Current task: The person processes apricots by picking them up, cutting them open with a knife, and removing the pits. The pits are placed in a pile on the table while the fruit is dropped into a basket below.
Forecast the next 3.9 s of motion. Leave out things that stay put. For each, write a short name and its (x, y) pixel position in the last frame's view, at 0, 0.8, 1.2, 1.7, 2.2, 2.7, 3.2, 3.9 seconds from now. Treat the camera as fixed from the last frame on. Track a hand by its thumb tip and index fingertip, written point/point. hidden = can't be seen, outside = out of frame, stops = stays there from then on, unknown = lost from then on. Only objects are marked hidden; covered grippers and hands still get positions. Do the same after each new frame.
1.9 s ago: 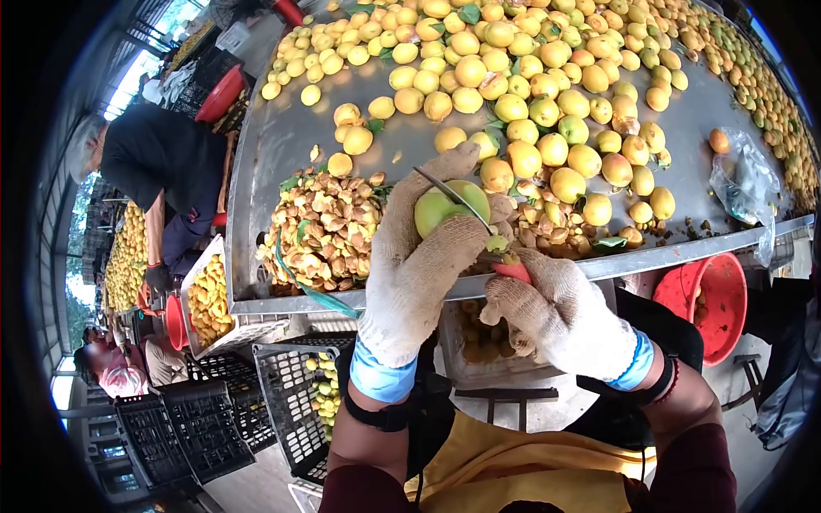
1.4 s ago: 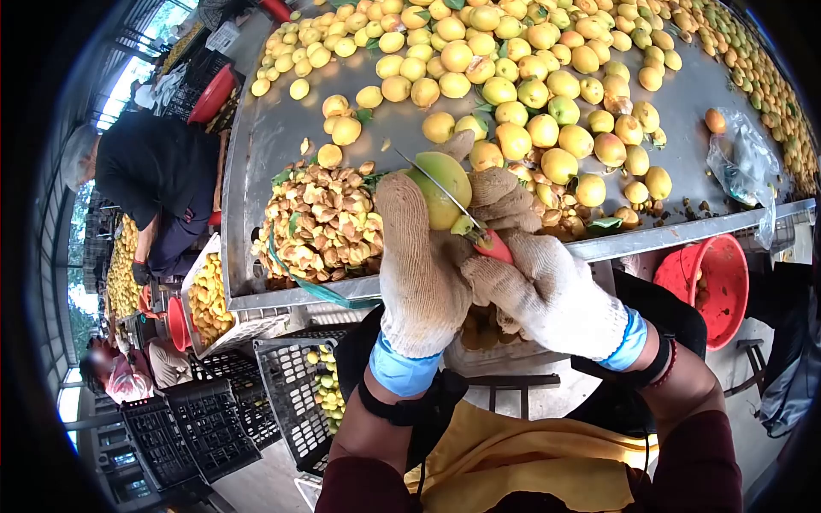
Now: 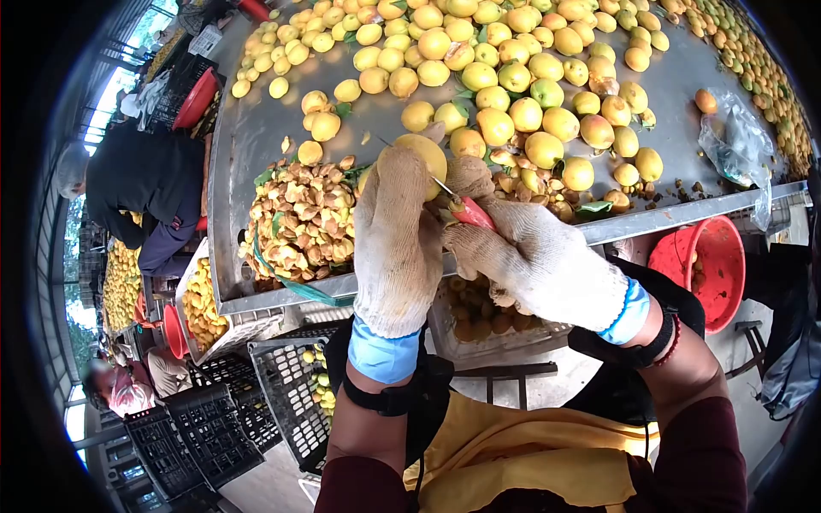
yellow-green apricot: (414, 168) (414, 176) (414, 172) (428, 208) (418, 180) (418, 163) (420, 174) (419, 175)
red-handled curved knife: (458, 203) (458, 203) (448, 196) (456, 240) (459, 210) (460, 191) (460, 201) (477, 211)
left hand: (389, 156)/(432, 137) (374, 154)/(427, 142) (373, 149)/(424, 141) (418, 171)/(424, 146) (411, 157)/(441, 147) (426, 157)/(424, 132) (434, 197)/(430, 146) (455, 186)/(423, 132)
right hand: (449, 236)/(467, 253) (456, 238)/(467, 258) (447, 235)/(471, 235) (452, 257)/(464, 213) (449, 224)/(464, 174) (452, 211)/(470, 196) (446, 218)/(452, 194) (456, 228)/(464, 192)

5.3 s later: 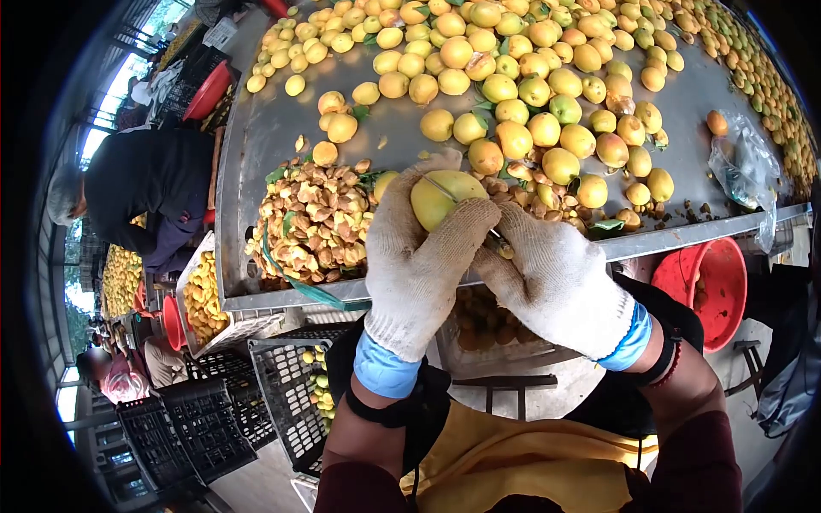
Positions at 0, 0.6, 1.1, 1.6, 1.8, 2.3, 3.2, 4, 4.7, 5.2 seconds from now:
yellow-green apricot: (449, 204) (445, 195) (438, 190) (450, 201) (463, 184) (451, 192) (446, 178) (431, 177) (445, 162) (453, 177)
red-handled curved knife: (499, 240) (479, 225) (480, 223) (484, 233) (487, 220) (494, 230) (483, 204) (467, 201) (501, 192) (499, 209)
left hand: (471, 197)/(458, 165) (443, 183)/(457, 173) (459, 187)/(436, 157) (430, 171)/(445, 163) (455, 165)/(456, 152) (446, 172)/(460, 162) (447, 174)/(447, 154) (376, 153)/(444, 143) (418, 151)/(448, 141) (443, 168)/(459, 145)
right hand: (481, 257)/(485, 198) (472, 237)/(484, 210) (462, 236)/(460, 200) (468, 246)/(483, 219) (479, 236)/(479, 201) (480, 242)/(482, 226) (463, 221)/(470, 209) (453, 208)/(464, 202) (469, 226)/(471, 235) (458, 241)/(461, 252)

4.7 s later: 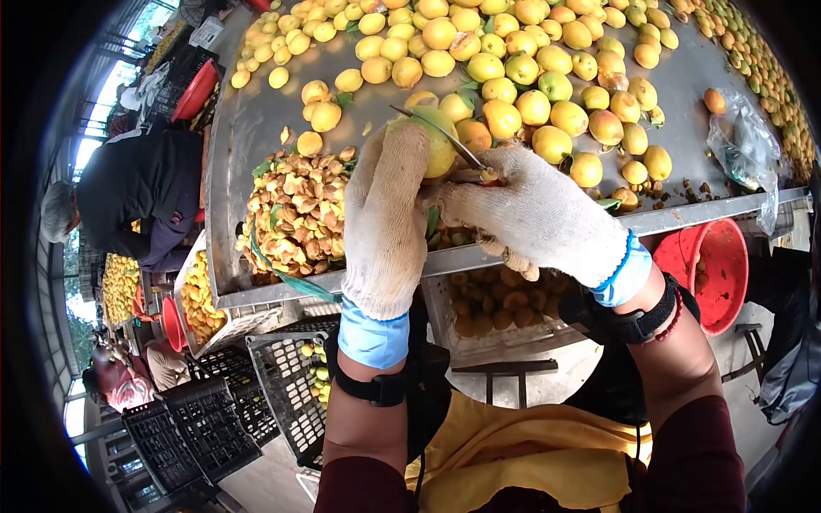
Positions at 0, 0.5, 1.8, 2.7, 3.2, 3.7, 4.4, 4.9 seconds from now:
yellow-green apricot: (423, 142) (432, 157) (422, 170) (473, 192) (445, 173) (471, 174) (479, 198) (472, 171)
red-handled curved knife: (485, 171) (483, 188) (472, 207) (495, 214) (470, 179) (527, 157) (524, 161) (506, 163)
left hand: (392, 132)/(427, 121) (419, 147)/(439, 124) (461, 169)/(438, 129) (473, 203)/(465, 147) (419, 148)/(445, 128) (492, 166)/(461, 129) (523, 205)/(479, 138) (503, 169)/(470, 130)
right hand: (451, 208)/(456, 218) (439, 224)/(443, 236) (442, 230)/(448, 232) (474, 241)/(461, 157) (441, 220)/(445, 155) (500, 135)/(464, 136) (501, 162)/(475, 157) (498, 163)/(468, 172)

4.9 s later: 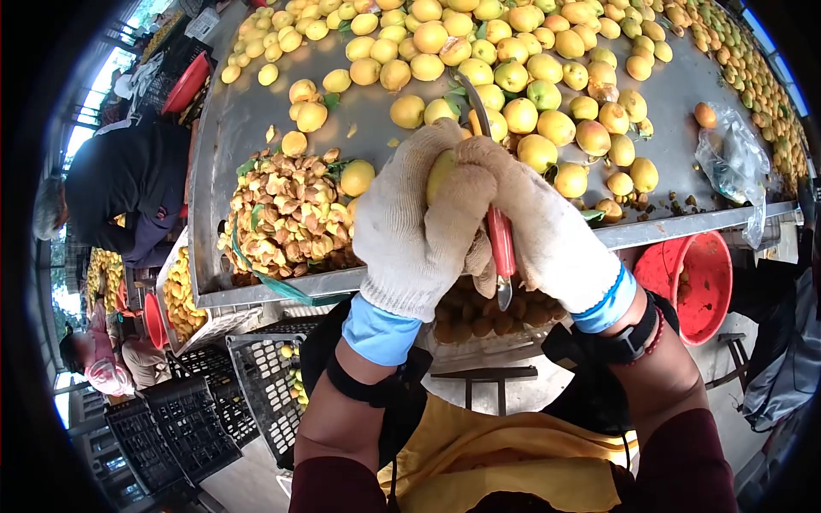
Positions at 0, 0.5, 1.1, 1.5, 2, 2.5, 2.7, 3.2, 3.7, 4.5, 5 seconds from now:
yellow-green apricot: (453, 180) (457, 206) (451, 148) (445, 187) (456, 184) (461, 186) (456, 187) (404, 183) (404, 181) (405, 200) (411, 201)
red-handled curved knife: (489, 173) (517, 176) (490, 151) (464, 170) (491, 166) (520, 163) (518, 137) (478, 225) (467, 235) (458, 230) (462, 230)
left hand: (485, 179)/(454, 138) (501, 217)/(469, 154) (440, 146)/(429, 120) (444, 195)/(450, 154) (436, 174)/(459, 151) (471, 210)/(429, 118) (493, 235)/(435, 123) (434, 223)/(380, 120) (409, 223)/(382, 131) (411, 214)/(393, 145) (436, 227)/(391, 142)
right hand: (480, 173)/(450, 181) (469, 186)/(466, 172) (451, 164)/(443, 154) (435, 229)/(455, 152) (431, 228)/(442, 153) (502, 179)/(476, 164) (494, 163)/(472, 163) (474, 253)/(492, 248) (462, 268)/(465, 277) (443, 265)/(465, 250) (444, 252)/(455, 263)

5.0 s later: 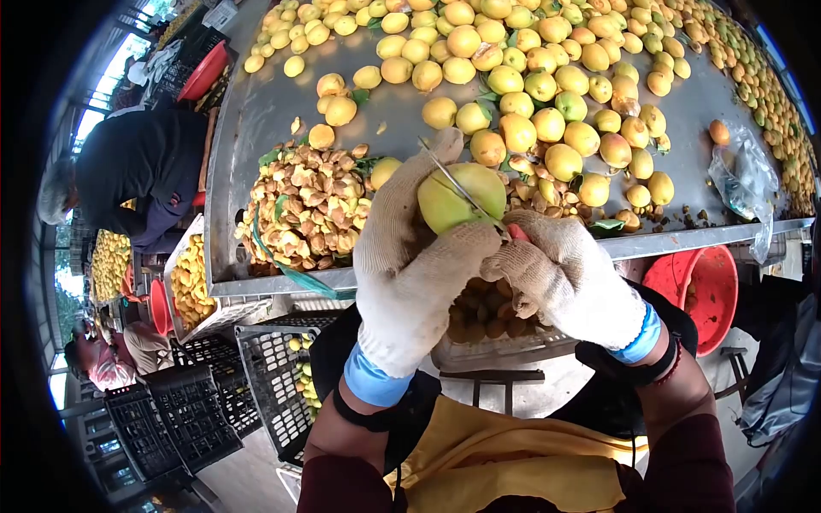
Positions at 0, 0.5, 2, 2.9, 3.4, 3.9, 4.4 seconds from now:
yellow-green apricot: (462, 200) (445, 199) (491, 217) (467, 227) (437, 223) (435, 231) (423, 241)
red-handled curved knife: (505, 231) (485, 224) (520, 189) (544, 213) (519, 227) (512, 238) (495, 261)
left hand: (487, 227)/(443, 142) (459, 196)/(442, 157) (472, 208)/(483, 157) (444, 190)/(466, 164) (456, 227)/(371, 156) (356, 194)/(428, 145) (412, 217)/(426, 162)
right hand: (492, 251)/(495, 262) (476, 248)/(502, 231) (496, 255)/(505, 201) (543, 234)/(518, 225) (504, 248)/(484, 247) (505, 260)/(478, 274) (489, 282)/(481, 310)

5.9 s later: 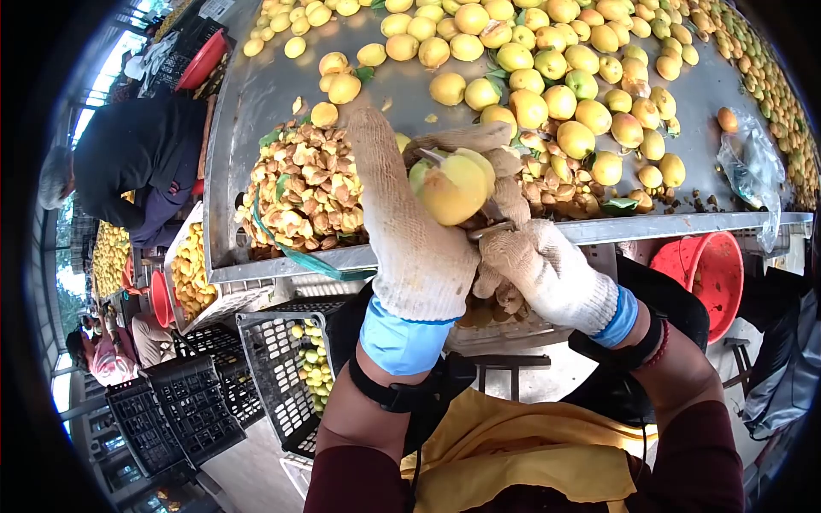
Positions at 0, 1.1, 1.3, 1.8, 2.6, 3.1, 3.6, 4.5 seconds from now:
yellow-green apricot: (452, 186) (448, 187) (519, 212) (579, 232) (565, 205) (558, 201) (547, 185) (542, 181)
red-handled curved knife: (498, 223) (608, 212) (739, 129) (737, 111) (666, 86) (647, 72) (598, 68) (615, 60)
left hand: (436, 141)/(450, 112) (372, 142)/(458, 112) (517, 174)/(506, 136) (580, 211)/(506, 139) (555, 161)/(546, 123) (558, 168)/(565, 139) (524, 110)/(553, 110) (551, 209)/(556, 160)
right hand: (488, 242)/(465, 258) (575, 243)/(552, 248) (727, 102)/(677, 116) (671, 101)/(667, 45) (621, 61)/(592, 89) (614, 77)/(594, 75) (539, 73)/(509, 89) (552, 77)/(526, 68)

